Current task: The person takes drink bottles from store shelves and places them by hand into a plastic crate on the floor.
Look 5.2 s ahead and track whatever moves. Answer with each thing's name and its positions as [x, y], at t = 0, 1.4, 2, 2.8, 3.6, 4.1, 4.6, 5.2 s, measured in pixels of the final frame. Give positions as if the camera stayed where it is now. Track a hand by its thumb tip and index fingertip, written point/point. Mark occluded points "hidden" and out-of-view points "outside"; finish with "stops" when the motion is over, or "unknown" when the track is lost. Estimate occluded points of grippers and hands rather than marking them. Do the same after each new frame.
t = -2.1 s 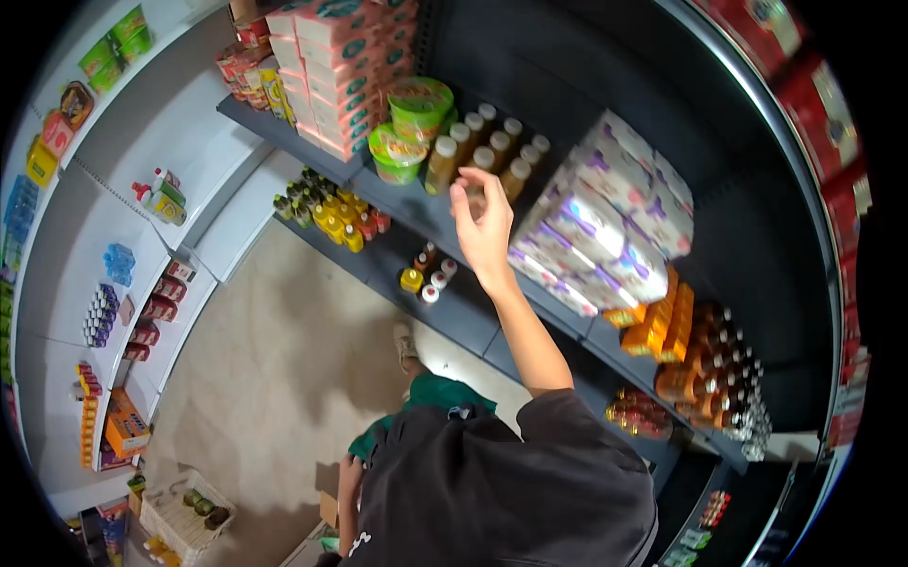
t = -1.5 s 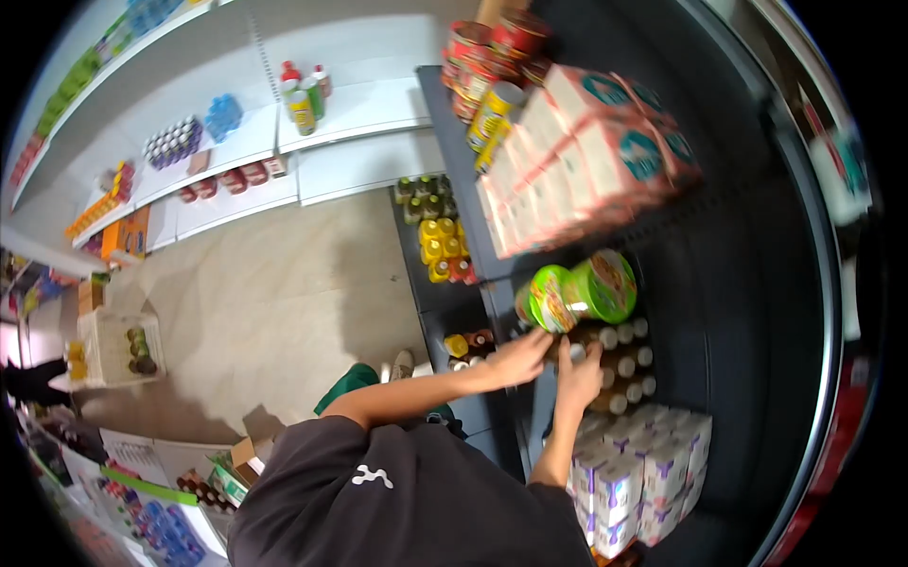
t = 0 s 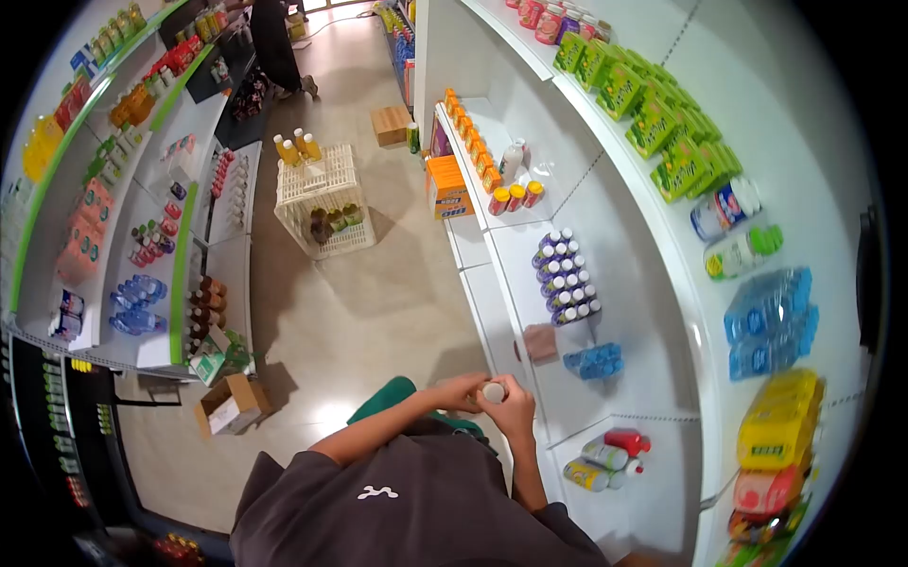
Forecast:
amber tea bottle with white cap: [490, 393] [359, 153] [331, 135] [328, 140] hidden hidden hidden hidden
left hand: [480, 412]/[490, 387] [361, 162]/[346, 160] [335, 139]/[326, 141] [347, 192]/[345, 195] [446, 380]/[450, 379] [394, 430]/[402, 427] [321, 536]/[321, 534] outside
right hand: [482, 393]/[497, 385] [350, 150]/[354, 150] [327, 135]/[331, 134] [332, 146]/[337, 140] [277, 308]/[281, 308] [268, 335]/[269, 334] [269, 554]/[275, 550] outside

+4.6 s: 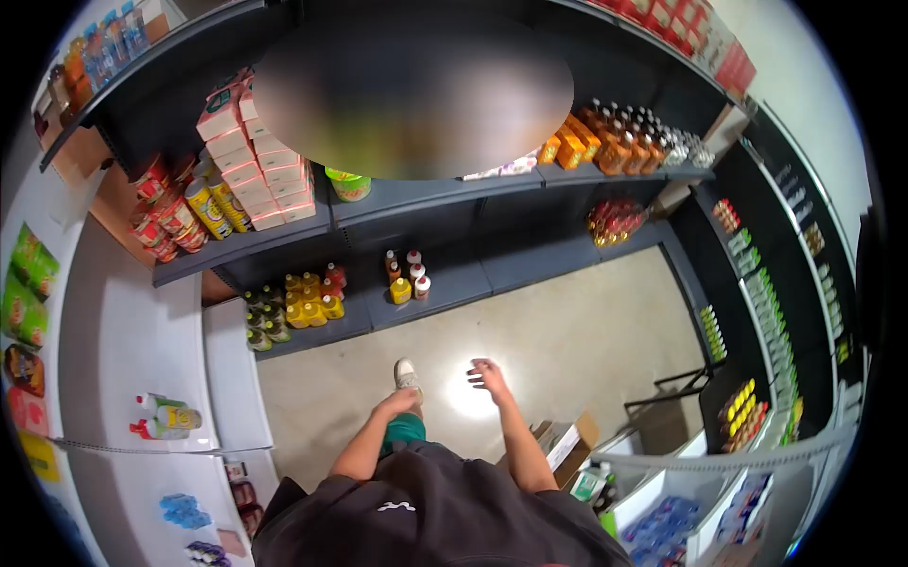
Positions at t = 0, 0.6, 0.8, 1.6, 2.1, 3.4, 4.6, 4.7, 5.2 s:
amber tea bottle with white cap: [406, 148] [406, 148] [404, 144] [452, 349] [553, 453] outside outside outside outside
left hand: [416, 399]/[419, 396] [410, 207]/[406, 196] [422, 190]/[407, 177] [465, 351]/[442, 366] [564, 444]/[557, 464] outside outside stops
right hand: [478, 364]/[474, 365] [424, 147]/[433, 134] [404, 138]/[409, 126] [469, 346]/[453, 336] [566, 452]/[548, 459] outside outside outside outside

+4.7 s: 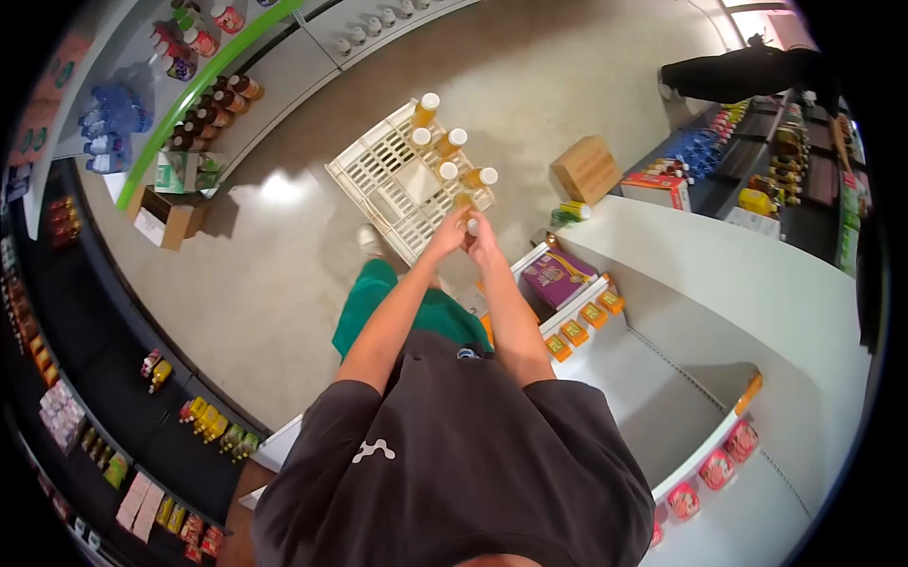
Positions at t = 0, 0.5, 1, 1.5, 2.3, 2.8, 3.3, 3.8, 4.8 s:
left hand: [462, 222]/[467, 204] [453, 226]/[455, 213] [381, 299]/[378, 295] [413, 310]/[404, 294] [397, 300]/[396, 297] [391, 333]/[394, 324] [202, 377]/[204, 372] [257, 395]/[265, 396] [166, 375]/[170, 373]
right hand: [472, 211]/[463, 218] [479, 195]/[469, 207] [495, 204]/[483, 210] [449, 298]/[471, 291] [458, 303]/[463, 298] [462, 313]/[465, 313] [298, 280]/[305, 275] [255, 265]/[268, 264] [124, 278]/[130, 270]

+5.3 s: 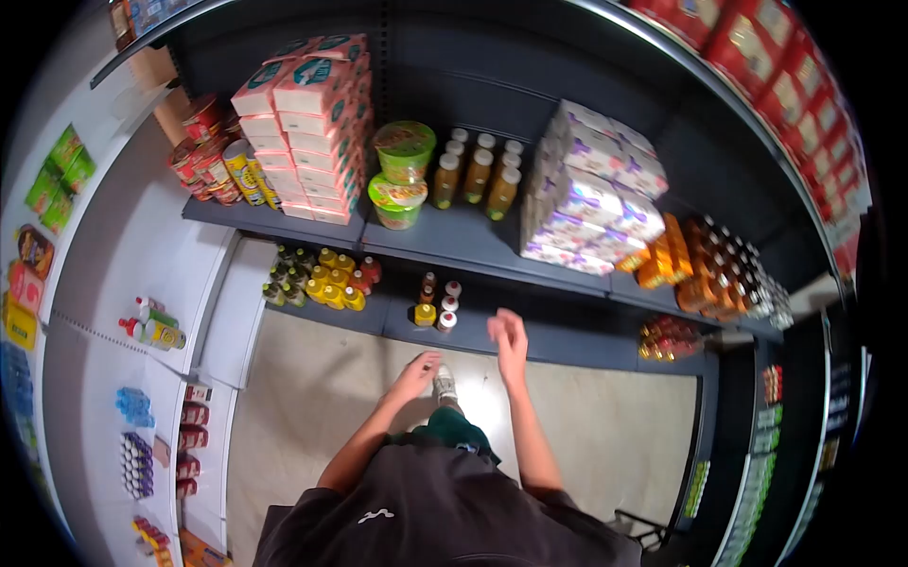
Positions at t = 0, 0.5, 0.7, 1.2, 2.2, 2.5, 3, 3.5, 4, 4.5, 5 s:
amber tea bottle with white cap: [502, 194] [493, 184] [465, 235] [363, 421] outside outside outside outside outside outside outside
left hand: [434, 364]/[438, 353] [468, 269]/[470, 255] [477, 277]/[455, 252] [386, 419]/[365, 410] [270, 562]/[264, 564] [237, 565]/[233, 564] outside outside outside outside outside
right hand: [498, 327]/[502, 315] [479, 189]/[500, 182] [451, 218]/[452, 206] [353, 450]/[345, 442] outside outside outside outside unknown

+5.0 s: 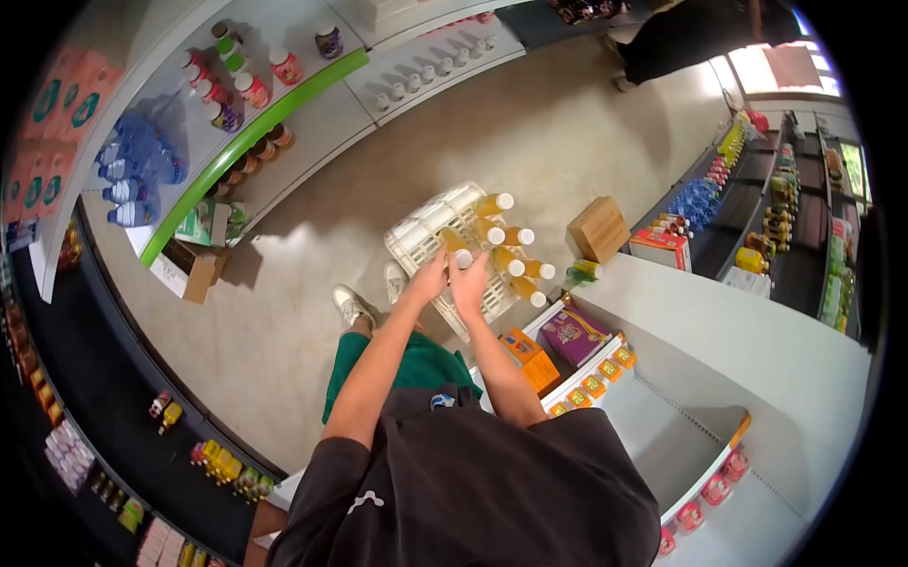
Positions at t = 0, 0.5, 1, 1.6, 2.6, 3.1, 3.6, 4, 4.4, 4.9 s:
amber tea bottle with white cap: [457, 248] [465, 242] stops
amber tea bottle with white cap: hidden hidden hidden hidden [119, 504] [119, 504] [119, 505] [105, 497] [115, 466] [110, 415]
left hand: [447, 268]/[443, 240] [455, 258]/[455, 232] [431, 272]/[436, 259] [264, 377]/[264, 366] [224, 476]/[227, 473] [120, 495]/[122, 501] [114, 497]/[122, 509] [101, 492]/[109, 502] [107, 461]/[114, 465] [107, 421]/[109, 411]
right hand: [451, 256]/[469, 258] [461, 242]/[480, 243] [462, 235]/[485, 234] [371, 304]/[388, 293] [144, 409]/[148, 403] [110, 489]/[107, 486] [118, 514]/[114, 514] [105, 506]/[103, 505] [103, 472]/[111, 478] [97, 426]/[104, 431]

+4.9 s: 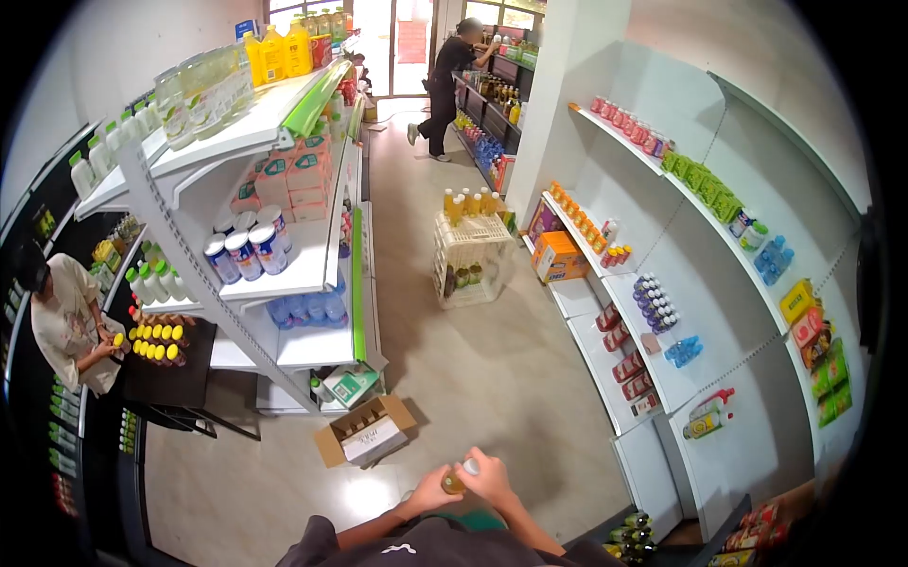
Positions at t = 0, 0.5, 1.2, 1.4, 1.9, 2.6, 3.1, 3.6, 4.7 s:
amber tea bottle with white cap: [460, 476] [566, 394] [543, 276] [528, 248] [480, 219] [466, 213] [465, 213] [462, 217] hidden
left hand: [465, 496]/[453, 479] [564, 407]/[556, 395] [543, 286]/[535, 273] [528, 254]/[513, 243] [482, 224]/[475, 221] [458, 204]/[450, 200] [458, 206]/[451, 200] [455, 211]/[450, 203] [523, 358]/[520, 364]
right hand: [460, 467]/[473, 464] [577, 374]/[583, 377] [547, 259]/[554, 259] [532, 234]/[540, 234] [482, 211]/[490, 211] [461, 207]/[468, 206] [461, 209]/[467, 209] [460, 214]/[461, 208] [487, 280]/[488, 282]

